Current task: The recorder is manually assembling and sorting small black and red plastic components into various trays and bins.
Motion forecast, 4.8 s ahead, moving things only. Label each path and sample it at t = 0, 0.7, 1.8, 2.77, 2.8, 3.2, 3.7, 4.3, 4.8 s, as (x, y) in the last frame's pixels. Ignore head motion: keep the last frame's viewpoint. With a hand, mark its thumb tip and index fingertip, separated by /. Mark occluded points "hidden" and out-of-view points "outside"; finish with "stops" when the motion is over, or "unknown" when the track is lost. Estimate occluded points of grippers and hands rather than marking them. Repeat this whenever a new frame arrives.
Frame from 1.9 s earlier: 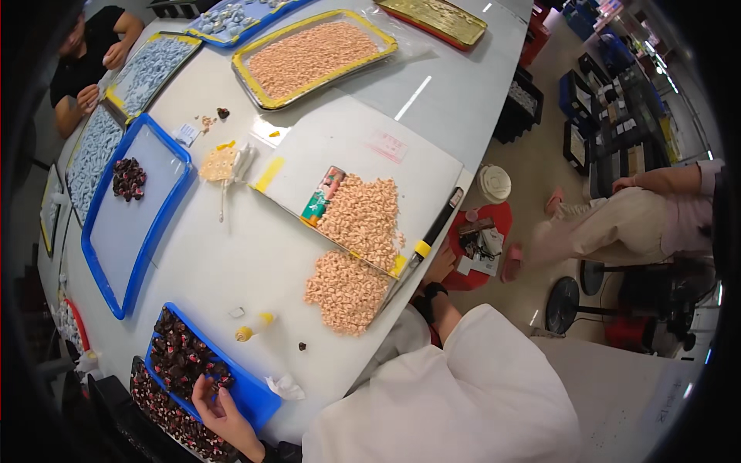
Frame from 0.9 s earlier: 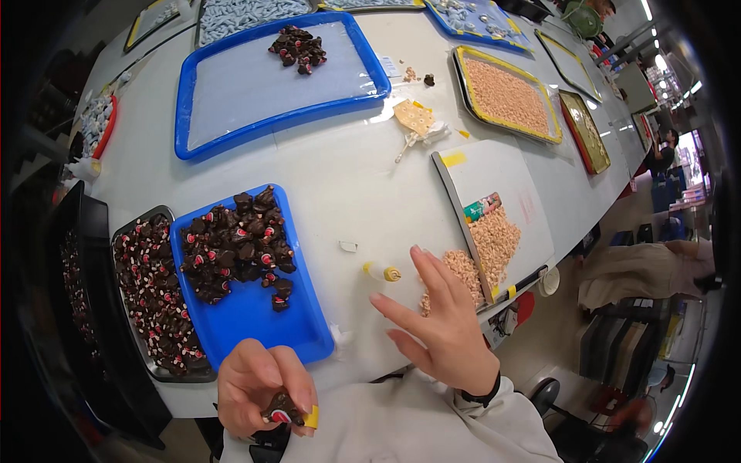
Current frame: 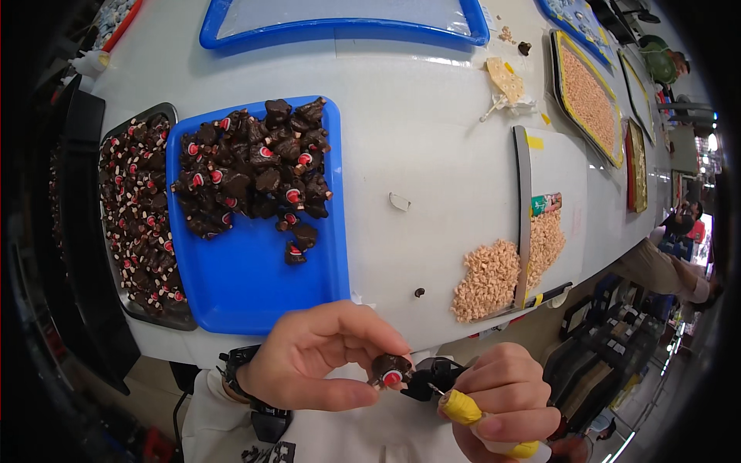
glue bottle with yellow tape: (492, 428) (486, 415) (537, 416) (502, 320) (514, 333) (495, 370) (488, 378) (480, 370) (488, 370)
dark plastic figure with red emblem: (390, 372) (396, 374) (367, 347) (336, 293) (345, 298) (410, 389) (404, 399) stops
left hand: (369, 403)/(397, 341) (377, 404)/(402, 352) (356, 375)/(358, 314) (335, 331)/(335, 263) (340, 332)/(340, 262) (396, 406)/(445, 338) (389, 419)/(428, 356) (382, 417)/(424, 331) (383, 416)/(422, 337)
right hand: outside/(497, 422) outside/(487, 412) (485, 440)/(529, 407) (464, 310)/(479, 302) (462, 312)/(487, 309) (417, 357)/(486, 363) (425, 353)/(478, 371) (419, 351)/(460, 358) (421, 348)/(466, 359)

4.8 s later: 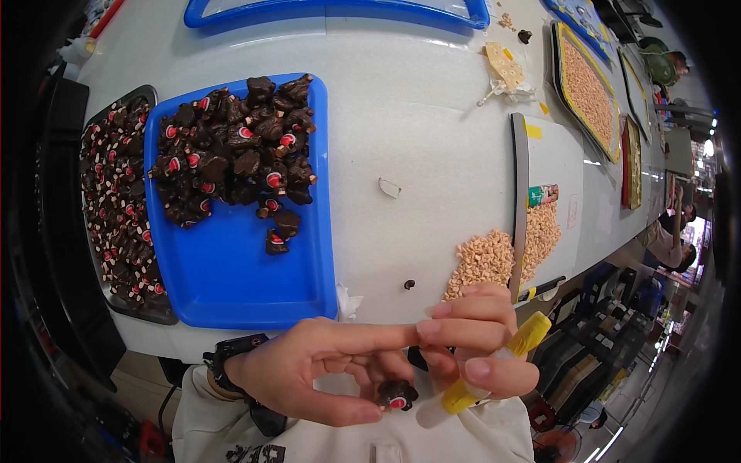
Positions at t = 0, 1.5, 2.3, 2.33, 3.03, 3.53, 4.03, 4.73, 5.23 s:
glue bottle with yellow tape: (486, 373) (466, 384) (554, 297) (562, 309) (478, 349) (481, 389) (476, 405) (468, 407) (470, 396)
dark plastic figure with red emblem: (397, 396) (385, 351) (394, 374) (397, 373) (391, 384) (380, 397) (380, 357) stops
left hand: (372, 418)/(413, 333) (382, 372)/(390, 332) (387, 396)/(408, 351) (388, 398)/(413, 351) (377, 412)/(415, 326) (366, 423)/(407, 344) (375, 384)/(397, 333) stops
right hand: (413, 346)/(462, 361) (406, 359)/(428, 371) (540, 286)/(556, 282) (539, 293)/(559, 292) (411, 333)/(451, 336) (409, 351)/(457, 377) (408, 355)/(464, 393) (395, 360)/(446, 397) (390, 356)/(449, 389)

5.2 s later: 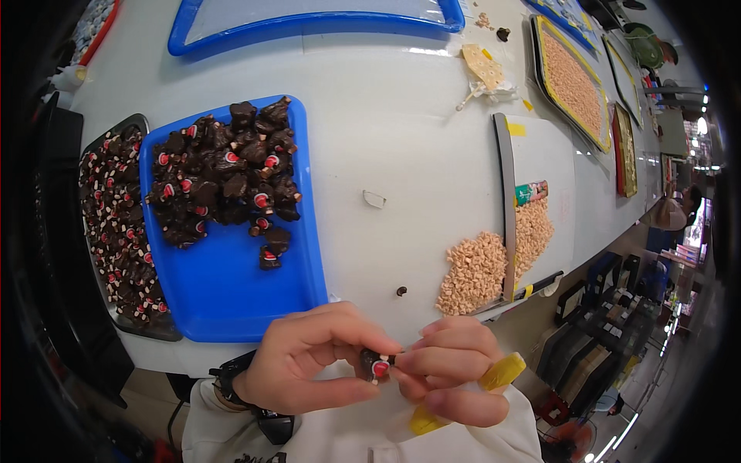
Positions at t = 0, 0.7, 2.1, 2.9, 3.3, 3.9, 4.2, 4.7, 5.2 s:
glue bottle with yellow tape: (461, 399) (495, 411) (484, 400) (472, 413) (466, 410) (464, 408) (465, 407) (501, 331) (457, 329)
dark plastic figure with red emblem: (270, 257) (270, 257) (354, 354) (369, 351) (375, 361) (375, 359) (372, 358) (356, 355) (367, 360)
left hand: (370, 391)/(389, 344) (226, 299)/(211, 265) (353, 375)/(344, 353) (360, 383)/(342, 340) (363, 391)/(373, 342) (366, 391)/(370, 341) (363, 389)/(361, 339) (351, 386)/(347, 332) (360, 391)/(356, 340)
right hand: (381, 363)/(438, 394) (455, 461)/(486, 406) (474, 454)/(469, 389) outside/(457, 400) outside/(440, 394) (474, 450)/(433, 392) (475, 448)/(433, 391) (469, 317)/(492, 309) (450, 327)/(451, 312)

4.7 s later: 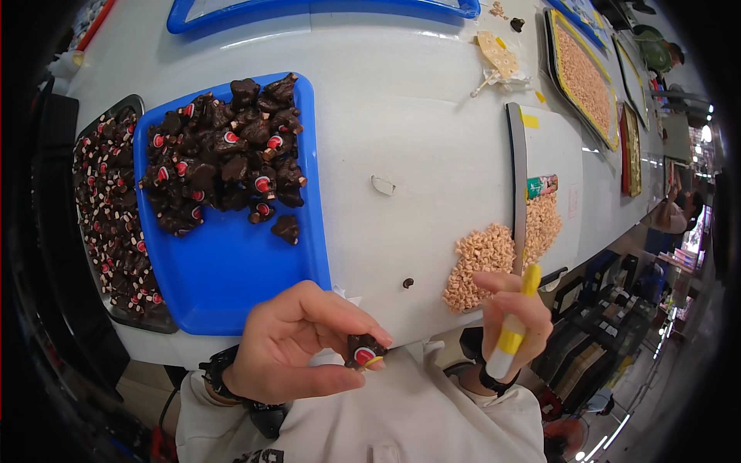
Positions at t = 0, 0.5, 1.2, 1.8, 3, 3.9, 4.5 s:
glue bottle with yellow tape: (513, 328) (464, 323) (487, 360) (483, 376) (477, 398) (421, 388) (566, 293)
dark plastic figure with red emblem: (365, 351) (376, 356) (392, 384) (388, 375) (387, 383) (371, 345) (382, 345)
left hand: (358, 383)/(355, 325) (366, 388)/(364, 334) (376, 404)/(412, 310) (375, 403)/(407, 307) (368, 408)/(395, 323) (367, 372)/(357, 288) (370, 370)/(379, 325)
right hand: (480, 312)/(504, 304) (457, 320)/(460, 305) (410, 344)/(453, 343) (418, 352)/(436, 353) (419, 360)/(454, 373) (401, 368)/(421, 371) (553, 270)/(572, 277)

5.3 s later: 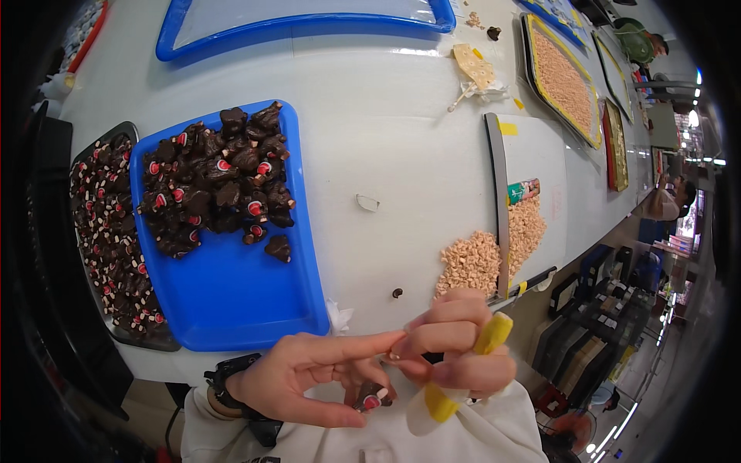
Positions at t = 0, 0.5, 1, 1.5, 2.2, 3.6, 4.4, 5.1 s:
glue bottle with yellow tape: (457, 377) (452, 379) (451, 374) (504, 381) (526, 388) (461, 408) (525, 411) (460, 270)
dark plastic figure with red emblem: (372, 397) (371, 365) (378, 373) (169, 302) hidden hidden hidden hidden
dark plastic figure with red emblem: (278, 248) (278, 248) (278, 248) (278, 248) (276, 318) (373, 368) (357, 356) (368, 376)
left hand: (357, 421)/(388, 328) (369, 375)/(348, 369) (370, 375)/(368, 375) (192, 310)/(157, 272) (284, 327)/(284, 318) (363, 394)/(377, 348) (344, 379)/(354, 330) (351, 400)/(368, 352)
right hand: (402, 371)/(418, 369) (380, 373)/(430, 368) (384, 377)/(425, 366) (429, 401)/(481, 359) (491, 428)/(518, 360) (470, 458)/(431, 391) (485, 425)/(517, 397) (463, 276)/(455, 252)

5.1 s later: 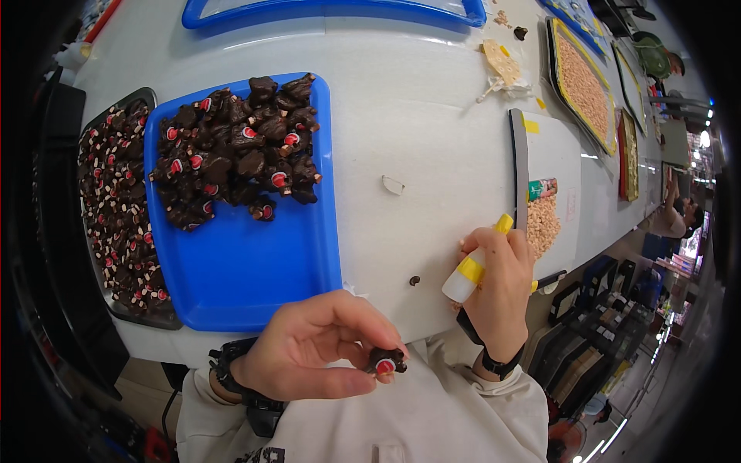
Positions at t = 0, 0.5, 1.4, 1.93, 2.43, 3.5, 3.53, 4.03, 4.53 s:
glue bottle with yellow tape: (476, 262) (503, 387) (475, 387) (501, 397) (493, 389) (501, 374) (504, 383) (473, 407) (577, 288)
dark plastic figure with red emblem: (388, 361) (399, 392) (394, 395) (388, 356) (379, 365) (387, 375) (388, 372) (390, 361) (385, 360)
left hand: (365, 388)/(386, 336) (380, 413)/(421, 330) (375, 414)/(419, 339) (379, 392)/(396, 327) (361, 400)/(377, 337) (366, 407)/(384, 346) (368, 404)/(387, 348) (381, 390)/(383, 347) (382, 379)/(390, 343)
right hand: (478, 268)/(473, 242) (443, 369)/(465, 372) (409, 367)/(443, 378) (444, 351)/(501, 385) (420, 357)/(490, 379) (436, 340)/(495, 358) (433, 349)/(496, 369) (394, 357)/(466, 393) (569, 271)/(585, 272)

